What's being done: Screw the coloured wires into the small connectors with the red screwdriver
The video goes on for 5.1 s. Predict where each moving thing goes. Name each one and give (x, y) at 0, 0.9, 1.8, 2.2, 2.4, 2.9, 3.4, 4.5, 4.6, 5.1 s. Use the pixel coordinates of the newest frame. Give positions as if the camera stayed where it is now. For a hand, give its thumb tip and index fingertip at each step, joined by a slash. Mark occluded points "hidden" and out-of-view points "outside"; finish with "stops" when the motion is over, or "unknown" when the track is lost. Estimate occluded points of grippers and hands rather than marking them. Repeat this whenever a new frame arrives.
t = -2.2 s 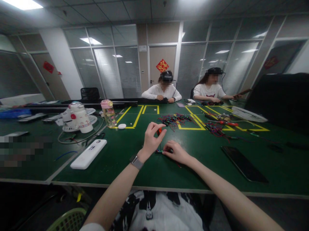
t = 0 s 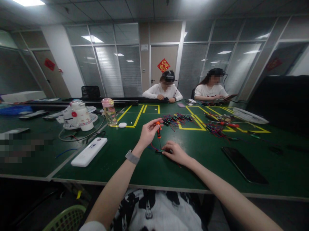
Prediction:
left hand: (161, 125)/(162, 119) (161, 125)/(163, 122) (160, 125)/(158, 125) (160, 123)/(164, 121) (160, 124)/(159, 120) (160, 125)/(165, 119) (164, 127)/(166, 120) (165, 126)/(168, 124) (165, 127)/(169, 123) (156, 122)/(155, 116)

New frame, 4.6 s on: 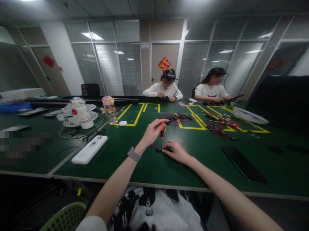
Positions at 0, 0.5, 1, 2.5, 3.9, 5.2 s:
red screwdriver: (162, 133) (156, 131) (157, 131) (160, 134) stops
left hand: (165, 126)/(169, 122) (157, 120)/(156, 115) (158, 123)/(158, 118) (163, 126)/(165, 123) (164, 126)/(164, 120) (162, 124)/(167, 120)

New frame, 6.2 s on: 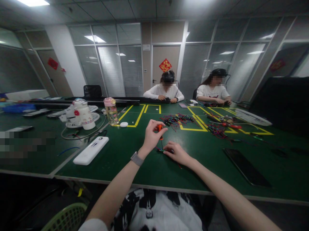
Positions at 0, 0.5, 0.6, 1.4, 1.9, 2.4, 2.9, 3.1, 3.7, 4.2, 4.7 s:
left hand: (166, 129)/(165, 126) (163, 125)/(166, 120) (164, 126)/(165, 121) (166, 129)/(167, 121) (163, 127)/(168, 120) (166, 128)/(166, 124) (161, 125)/(166, 121) (163, 126)/(166, 122) (162, 126)/(165, 122) (165, 127)/(167, 123) (159, 125)/(165, 121)

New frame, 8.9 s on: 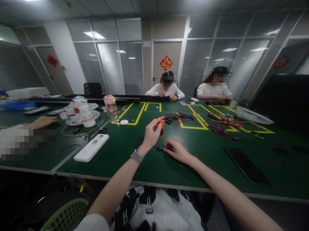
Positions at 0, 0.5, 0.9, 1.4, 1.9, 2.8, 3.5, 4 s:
left hand: (162, 124)/(165, 118) (166, 125)/(167, 122) (162, 124)/(166, 120) (165, 125)/(167, 122) (164, 125)/(168, 122) (166, 125)/(167, 124) (164, 124)/(169, 119) (165, 124)/(169, 121)

